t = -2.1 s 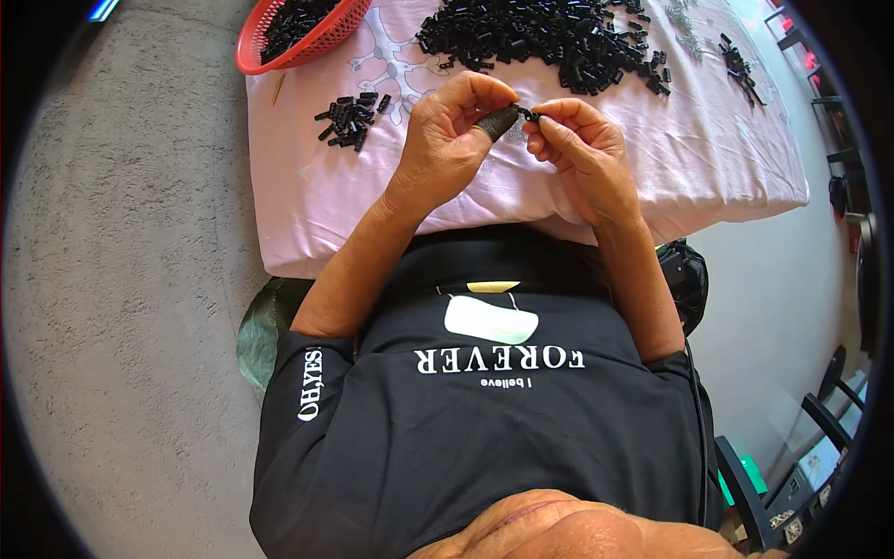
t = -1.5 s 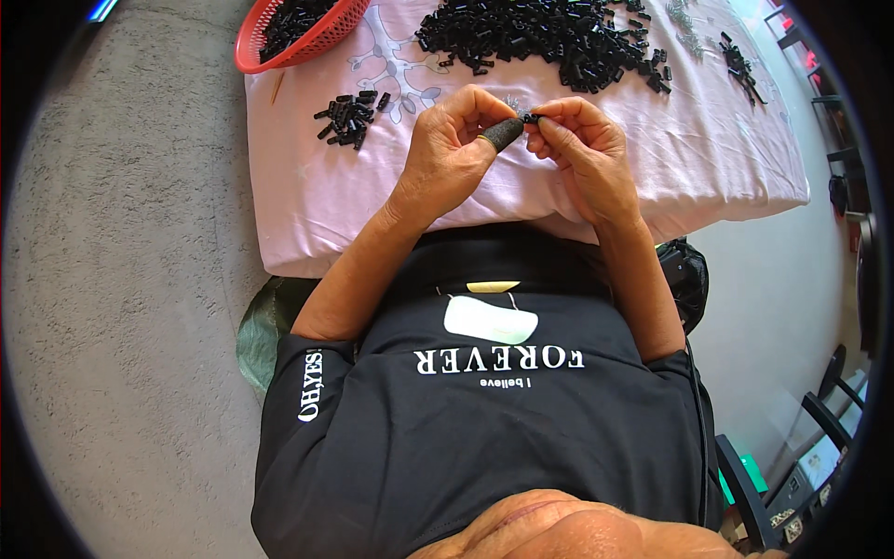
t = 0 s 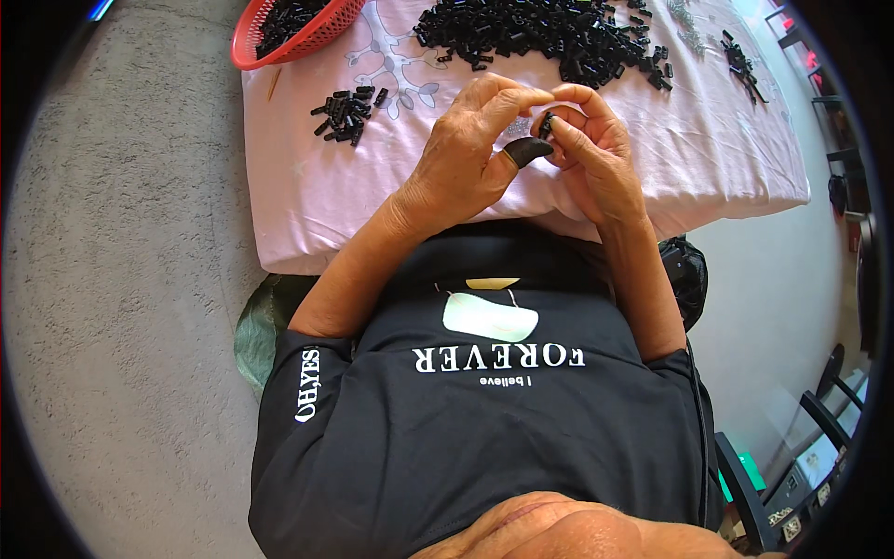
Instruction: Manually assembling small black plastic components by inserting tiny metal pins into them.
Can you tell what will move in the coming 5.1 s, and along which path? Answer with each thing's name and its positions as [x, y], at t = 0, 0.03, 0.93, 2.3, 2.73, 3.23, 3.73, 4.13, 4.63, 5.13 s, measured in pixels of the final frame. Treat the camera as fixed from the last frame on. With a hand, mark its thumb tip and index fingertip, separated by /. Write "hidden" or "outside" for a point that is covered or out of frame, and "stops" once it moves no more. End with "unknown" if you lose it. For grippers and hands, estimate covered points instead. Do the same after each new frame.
black plastic housing: hidden hidden hidden hidden hidden hidden [468, 61] [521, 111] [547, 99] [536, 96]
left hand: [527, 140]/[547, 99] [531, 142]/[548, 102] [538, 141]/[550, 116] [450, 58]/[460, 45] [423, 60]/[436, 44] [437, 63]/[442, 49] [456, 72]/[466, 53] [504, 121]/[522, 107] [477, 97]/[486, 82] [410, 78]/[415, 65]
right hand: [556, 120]/[549, 91] [556, 120]/[548, 90] [556, 129]/[548, 107] [549, 97]/[534, 84] [544, 99]/[528, 86] [540, 101]/[527, 87] [537, 101]/[524, 88] [522, 125]/[518, 105] [555, 100]/[545, 95] [545, 101]/[538, 87]

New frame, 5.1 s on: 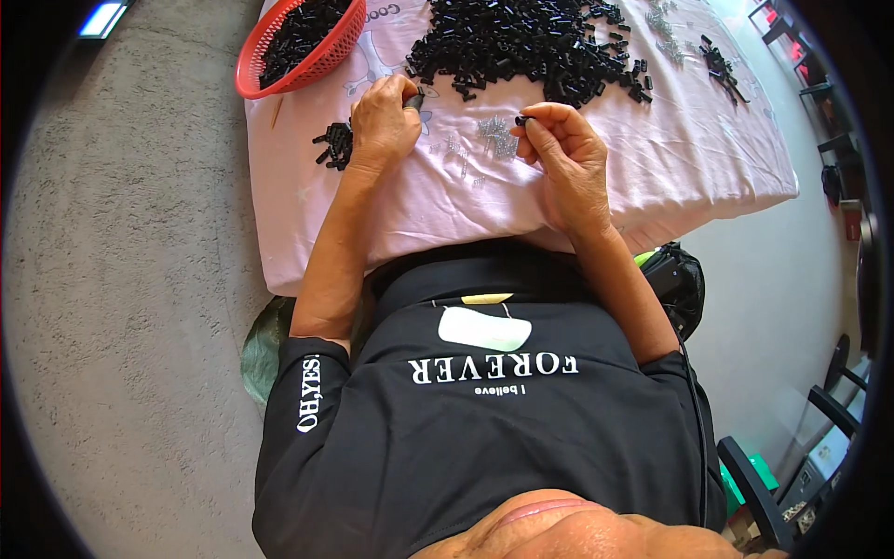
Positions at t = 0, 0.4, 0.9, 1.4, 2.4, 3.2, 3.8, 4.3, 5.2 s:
small black plastic insert: hidden [425, 91] [493, 123] [475, 116] [432, 129] hidden hidden [438, 122] [501, 136]
left hand: [406, 106]/[411, 94] [410, 102]/[414, 90] [478, 135]/[479, 122] [464, 131]/[466, 115] [456, 173]/[457, 162] [469, 153]/[475, 140] [430, 123]/[448, 103] [415, 134]/[429, 118] [485, 143]/[491, 137]
right hand: [532, 124]/[524, 111] [529, 128]/[524, 112] [525, 129]/[518, 115] [530, 127]/[520, 114] [524, 131]/[516, 117] stops

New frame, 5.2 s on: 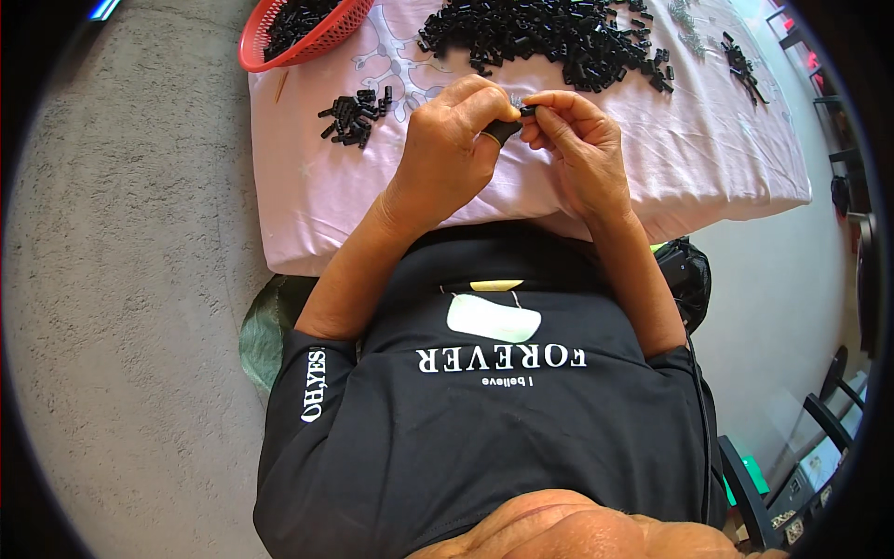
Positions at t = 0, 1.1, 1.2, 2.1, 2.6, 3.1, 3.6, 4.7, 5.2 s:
black plastic housing: hidden hidden hidden hidden hidden [465, 74] [522, 110] [537, 100] [540, 100]
left hand: [500, 121]/[507, 115] [496, 136]/[535, 108] [496, 135]/[534, 108] [392, 97]/[389, 80] [452, 70]/[467, 53] [448, 83]/[457, 69] [484, 111]/[496, 101] [446, 87]/[456, 75] [437, 80]/[454, 65]

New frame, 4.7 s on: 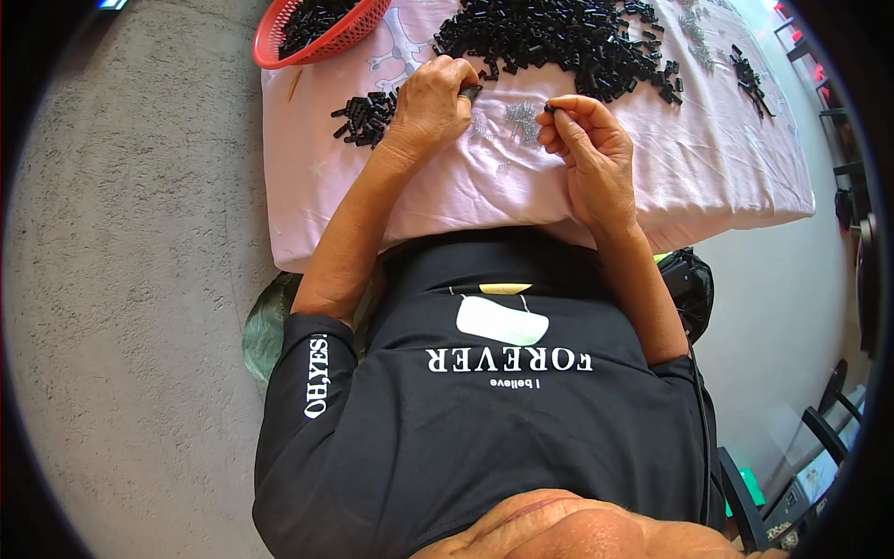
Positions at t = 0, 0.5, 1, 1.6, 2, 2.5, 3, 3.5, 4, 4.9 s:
black plastic housing: [550, 108] [553, 109] [558, 96] [553, 106] [549, 111] [546, 111] [548, 116] [539, 118] [532, 113] [524, 128]
left hand: [459, 92]/[470, 81] [452, 84]/[468, 70] [480, 61]/[495, 50] [472, 67]/[485, 57] [467, 71]/[485, 62] [480, 87]/[499, 78] [496, 100]/[519, 84] [518, 116]/[528, 105] [485, 169]/[499, 159] [492, 133]/[505, 120]
right hand: [561, 115]/[551, 102] [564, 117]/[556, 103] [568, 109]/[560, 91] [563, 112]/[555, 99] [559, 116]/[549, 102] [555, 116]/[546, 104] [554, 118]/[544, 107] [538, 124]/[533, 107] [543, 121]/[535, 116] [531, 132]/[523, 125]

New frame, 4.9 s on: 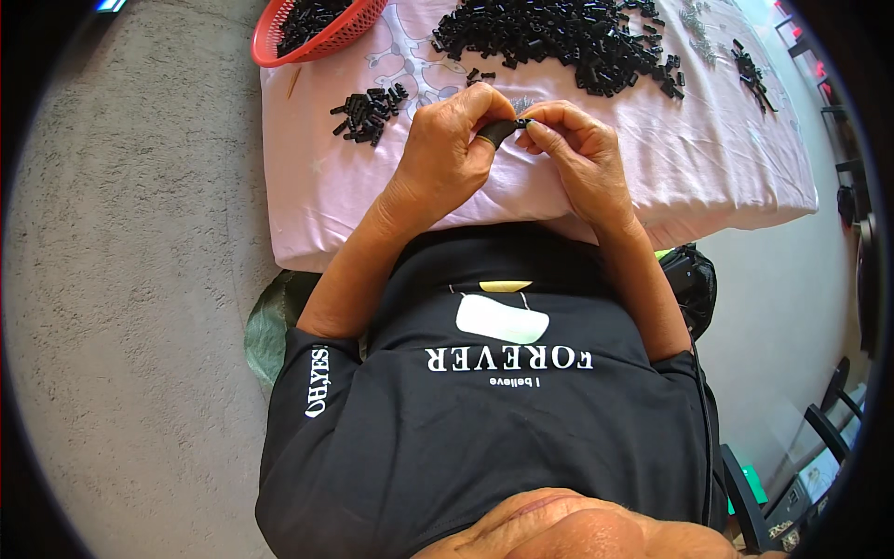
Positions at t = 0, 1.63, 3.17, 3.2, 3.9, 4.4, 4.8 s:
black plastic housing: [524, 123] [541, 108] [546, 109] [547, 109] [549, 109] [539, 114] [535, 116]
small black plastic insert: hidden hidden hidden hidden [431, 125] [486, 128] [520, 126]
left hand: [491, 128]/[505, 116] [494, 111]/[504, 97] [431, 130]/[432, 111] [430, 130]/[430, 111] [413, 138]/[421, 122] [471, 137]/[477, 124] [503, 138]/[510, 125]
right hand: [531, 127]/[523, 121] [551, 107]/[539, 105] [563, 107]/[546, 108] [565, 107]/[548, 107] [567, 109]/[551, 106] [556, 112]/[538, 111] [550, 116]/[534, 113]

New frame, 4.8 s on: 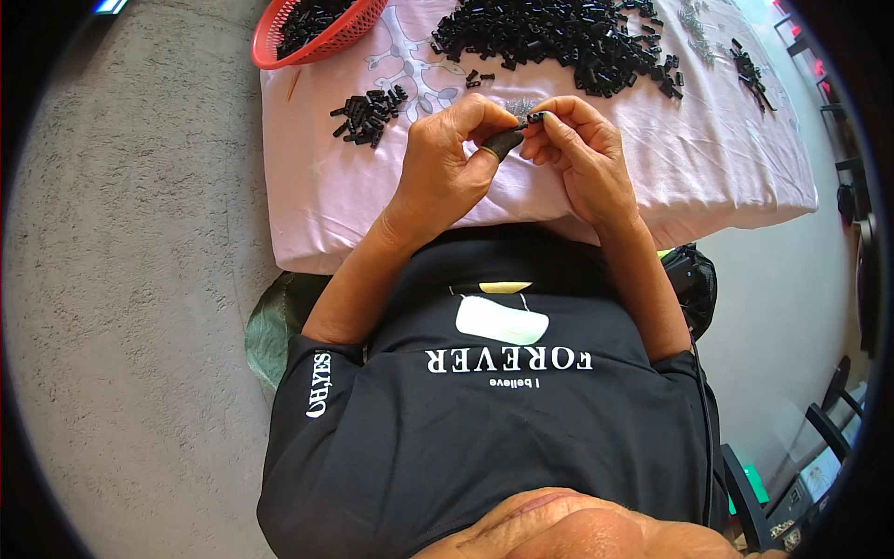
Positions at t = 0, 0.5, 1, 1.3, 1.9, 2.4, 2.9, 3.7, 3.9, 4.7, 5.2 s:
left hand: [503, 139]/[510, 126] [508, 141]/[514, 131] [507, 144]/[515, 136] [509, 138]/[520, 135] [525, 142]/[539, 113] [522, 137]/[550, 109] [509, 138]/[534, 109] [403, 105]/[408, 82] [439, 93]/[453, 77] [457, 83]/[470, 71] [525, 53]/[544, 28]
right hand: [550, 117]/[534, 114] [546, 118]/[530, 117] [546, 118]/[529, 121] [549, 118]/[531, 121] [553, 117]/[533, 122] [556, 119]/[526, 120] [556, 122]/[533, 124] [555, 114]/[531, 102] [563, 110]/[541, 91] [566, 108]/[550, 90] [565, 109]/[550, 90]

